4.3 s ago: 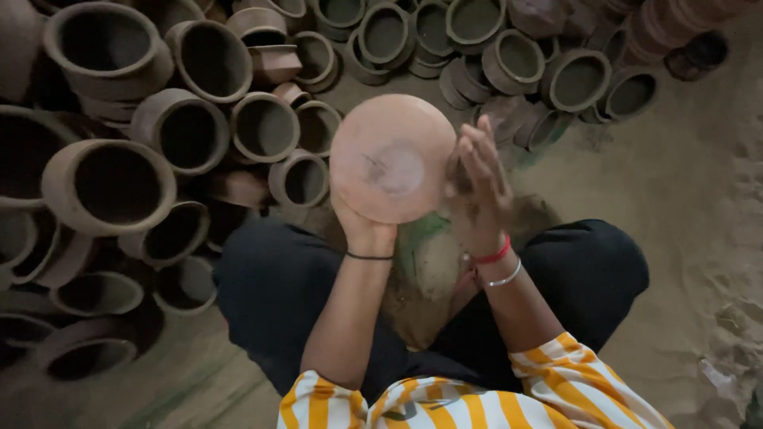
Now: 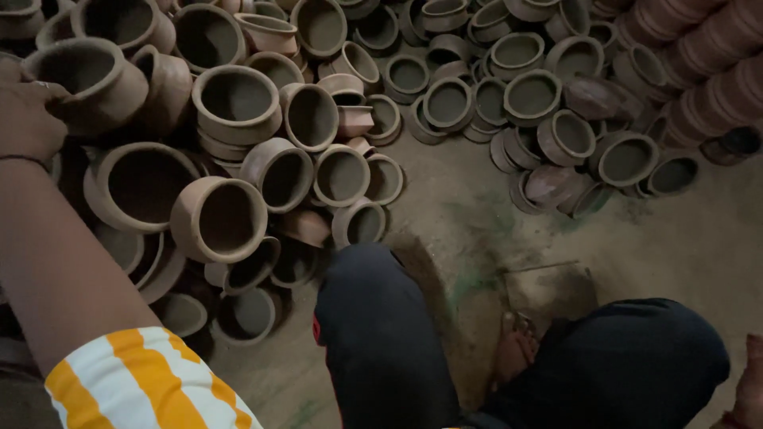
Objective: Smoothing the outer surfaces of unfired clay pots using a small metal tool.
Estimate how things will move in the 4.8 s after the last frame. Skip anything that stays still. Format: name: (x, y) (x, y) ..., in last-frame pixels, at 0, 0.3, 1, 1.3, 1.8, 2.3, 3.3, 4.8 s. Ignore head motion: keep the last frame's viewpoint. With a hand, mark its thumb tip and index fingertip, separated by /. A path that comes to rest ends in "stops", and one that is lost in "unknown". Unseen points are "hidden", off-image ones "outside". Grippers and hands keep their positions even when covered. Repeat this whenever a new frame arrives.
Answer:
tan clay pot: (89, 86) (125, 82) (565, 231) (580, 225) (564, 233) (524, 236) (518, 245) (512, 252)
small metal ring scraper: hidden (716, 294) (621, 241) (654, 248) (627, 267) (596, 239) (575, 246) (561, 256)
left hand: (50, 122)/(59, 98) (115, 97)/(118, 88) (521, 268)/(532, 248) (509, 243)/(499, 208) (506, 249)/(510, 229) (494, 254)/(483, 198) (477, 255)/(495, 205) (472, 251)/(499, 209)

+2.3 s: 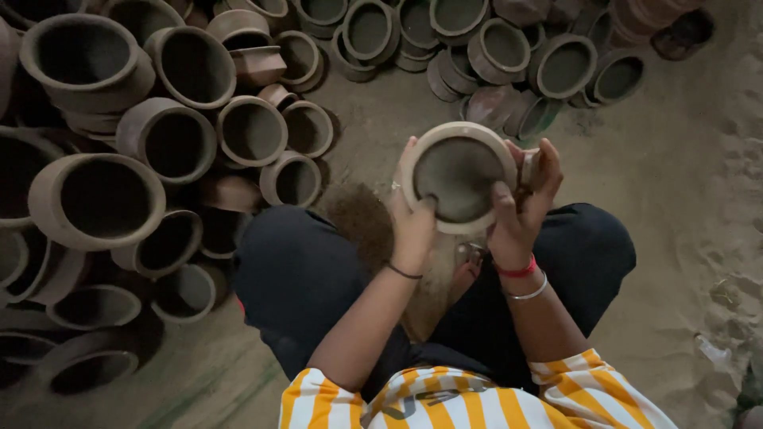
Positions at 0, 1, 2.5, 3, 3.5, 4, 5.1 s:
tan clay pot: (459, 176) (451, 188) (447, 197) (454, 201) (445, 199) (442, 184) (431, 194)
small metal ring scraper: (529, 169) (508, 181) (501, 192) (509, 183) (513, 184) (510, 178) (475, 181)
left hand: (434, 201)/(414, 141) (412, 205)/(422, 148) (405, 202)/(423, 152) (414, 213)/(443, 166) (408, 198)/(417, 144) (402, 198)/(408, 139) (396, 203)/(406, 145)
right hand: (499, 184)/(540, 145) (482, 191)/(517, 152) (480, 195)/(504, 175) (496, 184)/(508, 174) (534, 158)/(517, 155) (471, 180)/(513, 142) (461, 182)/(465, 155)

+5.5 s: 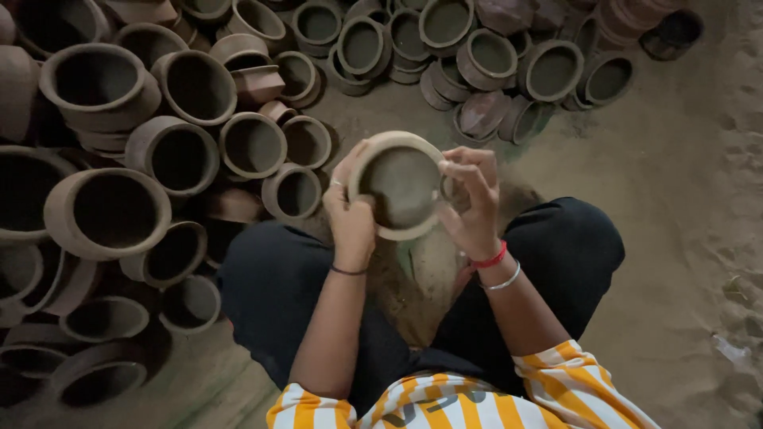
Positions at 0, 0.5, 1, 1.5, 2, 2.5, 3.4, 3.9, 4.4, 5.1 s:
tan clay pot: (398, 185) (426, 205) (426, 185) (441, 219) (444, 222) (429, 199) (436, 212) (433, 202) (448, 234) (166, 160)
small metal ring scraper: (453, 188) (481, 180) (491, 171) (463, 190) (477, 184) (487, 190) (504, 168) (477, 185) (462, 191) (564, 168)
left hand: (366, 202)/(363, 147) (407, 204)/(400, 143) (406, 208)/(389, 140) (414, 224)/(437, 169) (412, 221)/(440, 177) (392, 212)/(403, 157) (409, 220)/(418, 183) (402, 216)/(408, 167) (418, 234)/(441, 190) unknown
right hand: (434, 190)/(441, 165) (463, 184)/(472, 160) (468, 176)/(497, 145) (441, 199)/(460, 165) (458, 193)/(468, 164) (464, 196)/(484, 164) (475, 168)/(495, 147) (459, 182)/(476, 164) (450, 190)/(456, 175) (545, 166)/(561, 153)

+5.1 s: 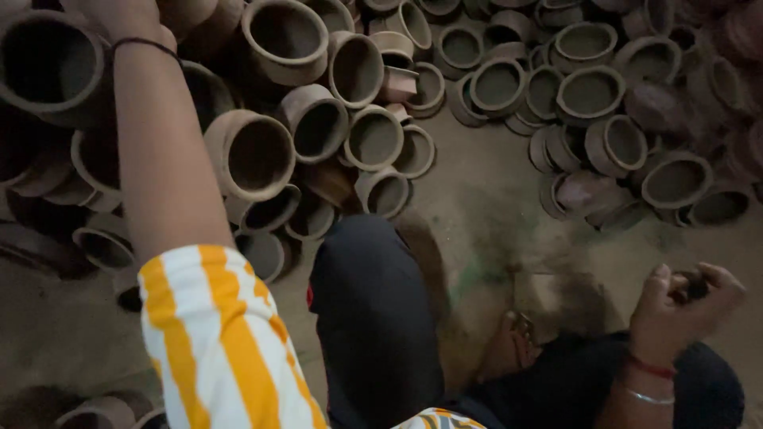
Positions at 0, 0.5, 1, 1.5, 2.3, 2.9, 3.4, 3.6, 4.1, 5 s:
tan clay pot: (294, 123) (150, 15) hidden hidden outside outside hidden hidden hidden hidden
pinkish-grey clay pot: (653, 107) (653, 107) (653, 107) (653, 107) (666, 128) (510, 244) (565, 284) (565, 290) (572, 296) (577, 304)
small metal ring scraper: (688, 287) (703, 290) (640, 207) (650, 148) (674, 146) (601, 283) (616, 313) (620, 318) (632, 309) (629, 311)
right hand: (664, 276)/(692, 272) (698, 284)/(696, 281) (620, 214)/(644, 190) (621, 156)/(648, 139) (641, 161)/(672, 149) (598, 292)/(623, 247) (606, 305)/(622, 291) (608, 309)/(620, 295) (644, 316)/(639, 286) (621, 319)/(636, 296)

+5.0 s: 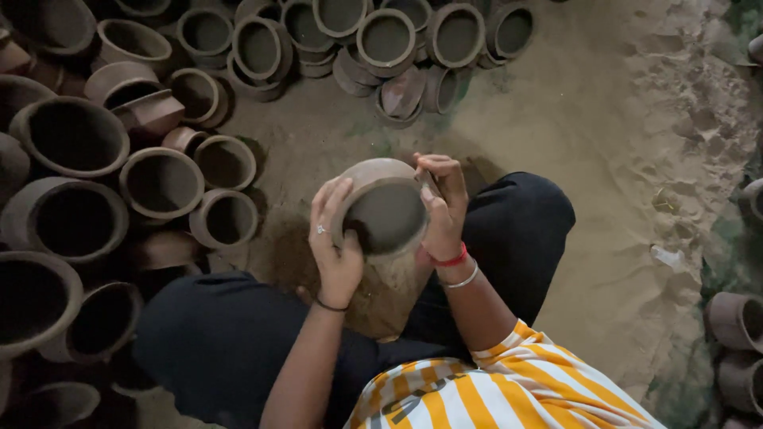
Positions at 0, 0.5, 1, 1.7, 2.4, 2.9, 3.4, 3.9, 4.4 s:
pinkish-grey clay pot: (380, 209) (373, 207) (372, 203) (375, 207) (380, 271) (355, 215) (358, 260) (354, 249) (360, 203)
small metal ring scraper: (429, 182) (421, 176) (436, 180) (431, 182) (385, 230) (409, 193) (365, 229) (384, 224) (420, 181)
left hand: (346, 229)/(342, 183) (342, 233)/(332, 181) (341, 233)/(326, 182) (346, 228)/(338, 179) (360, 248)/(342, 173) (336, 216)/(300, 163) (341, 257)/(344, 203) (323, 236)/(294, 160) (334, 229)/(298, 180)
right hand: (429, 193)/(424, 167) (428, 184)/(421, 153) (442, 187)/(430, 169) (433, 188)/(433, 172) (377, 250)/(367, 230) (393, 204)/(398, 175) (369, 235)/(353, 211) (374, 222)/(363, 203) (400, 202)/(404, 169)

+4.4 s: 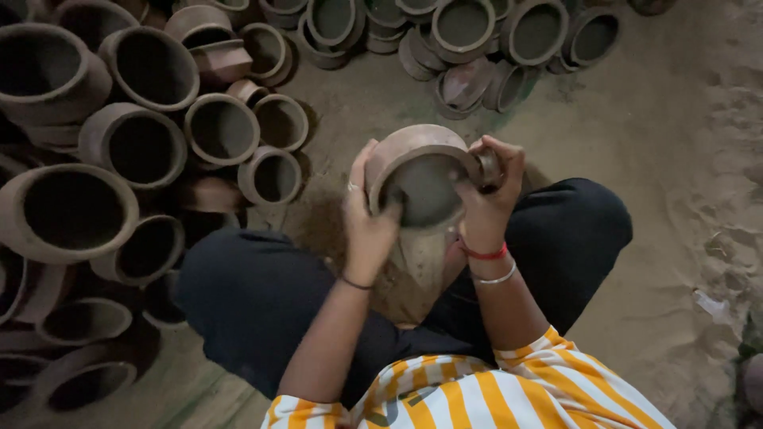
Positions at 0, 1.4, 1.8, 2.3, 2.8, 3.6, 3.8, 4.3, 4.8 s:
pinkish-grey clay pot: (421, 179) (409, 182) (424, 183) (432, 184) (431, 222) (445, 171) (455, 184) (420, 206) (416, 203)
small metal ring scraper: (486, 168) (493, 174) (484, 169) (502, 179) (467, 201) (469, 188) (470, 185) (471, 177) (452, 212)
left hand: (390, 198)/(369, 143) (386, 213)/(367, 157) (402, 213)/(372, 167) (405, 215)/(372, 156) (392, 224)/(420, 164) (432, 205)/(430, 193) (432, 202)/(435, 201) (424, 197)/(406, 220) (420, 208)/(400, 236)
right hand: (460, 185)/(474, 153) (491, 185)/(494, 154) (485, 184)/(489, 144) (498, 196)/(506, 167) (453, 215)/(450, 182) (467, 175)/(456, 162) (496, 172)/(484, 134) (482, 192)/(481, 154) (422, 209)/(448, 181)

